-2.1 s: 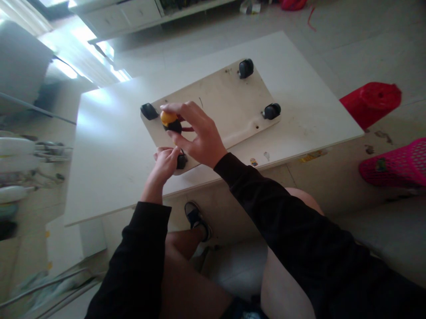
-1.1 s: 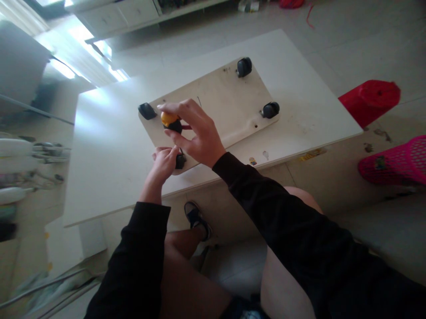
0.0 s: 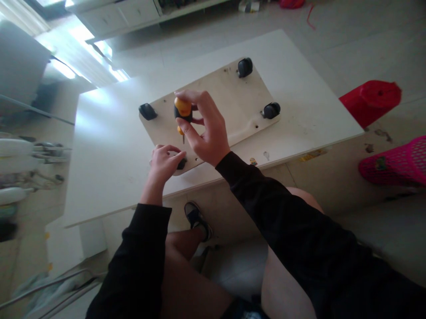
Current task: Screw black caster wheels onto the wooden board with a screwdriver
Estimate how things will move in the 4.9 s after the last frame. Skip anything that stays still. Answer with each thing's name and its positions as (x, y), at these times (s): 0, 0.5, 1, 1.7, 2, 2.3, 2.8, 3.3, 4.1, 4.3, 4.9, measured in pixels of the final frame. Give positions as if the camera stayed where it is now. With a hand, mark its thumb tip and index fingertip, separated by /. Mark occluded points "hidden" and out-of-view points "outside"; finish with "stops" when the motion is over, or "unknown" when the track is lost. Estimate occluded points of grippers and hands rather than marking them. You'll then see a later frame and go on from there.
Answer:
yellow and black screwdriver: (182, 114) (187, 112) (188, 112) (193, 112) (191, 112) (192, 114) (192, 115) (192, 116) (196, 122) (198, 125) (199, 127)
small metal screw: hidden hidden hidden hidden hidden hidden hidden hidden hidden (154, 151) (153, 161)
right hand: (182, 118)/(169, 97) (187, 117)/(174, 96) (190, 115)/(180, 96) (193, 117)/(183, 96) (193, 118)/(182, 97) (194, 119)/(182, 99) (192, 119)/(181, 99) (192, 119)/(182, 101) (193, 124)/(188, 105) (197, 127)/(191, 110) (197, 131)/(191, 115)

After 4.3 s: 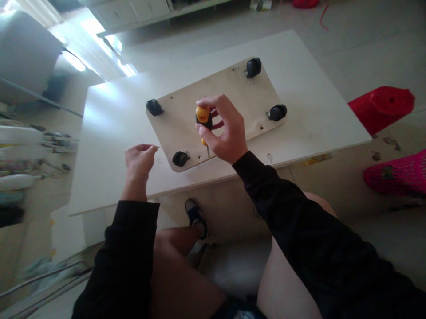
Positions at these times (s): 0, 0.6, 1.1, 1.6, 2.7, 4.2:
yellow and black screwdriver: (204, 124) (204, 125) (214, 107) (215, 106) (216, 105) (255, 77)
small metal screw: (158, 147) (156, 156) (170, 144) hidden hidden hidden
left hand: (158, 148)/(157, 150) (157, 156)/(157, 155) (170, 146)/(168, 142) (179, 146)/(177, 142) (178, 144)/(175, 138) (165, 142)/(160, 136)
right hand: (202, 126)/(197, 109) (202, 129)/(197, 113) (217, 98)/(226, 80) (220, 97)/(235, 84) (218, 102)/(238, 85) (255, 80)/(282, 34)

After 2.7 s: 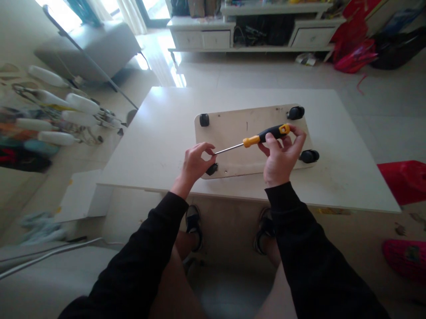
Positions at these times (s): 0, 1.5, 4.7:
yellow and black screwdriver: (262, 136) (307, 128) (234, 152)
left hand: (214, 156)/(215, 150) (202, 150)/(201, 144) unknown
right hand: (266, 136)/(286, 128) (307, 131)/(341, 108) (231, 146)/(251, 135)

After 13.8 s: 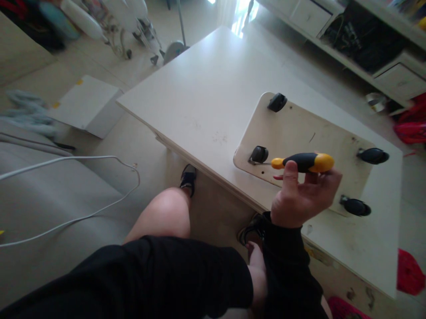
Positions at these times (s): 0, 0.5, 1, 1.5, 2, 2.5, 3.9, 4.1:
yellow and black screwdriver: (294, 162) (297, 169) (299, 163) (297, 164) (301, 169) (303, 167) (302, 166) (299, 162)
right hand: (287, 165)/(314, 164) (292, 165)/(327, 172) (302, 169)/(327, 164) (300, 176)/(321, 159) (285, 165)/(316, 154) (287, 162)/(317, 147) (290, 166)/(326, 155) (291, 167)/(323, 154)

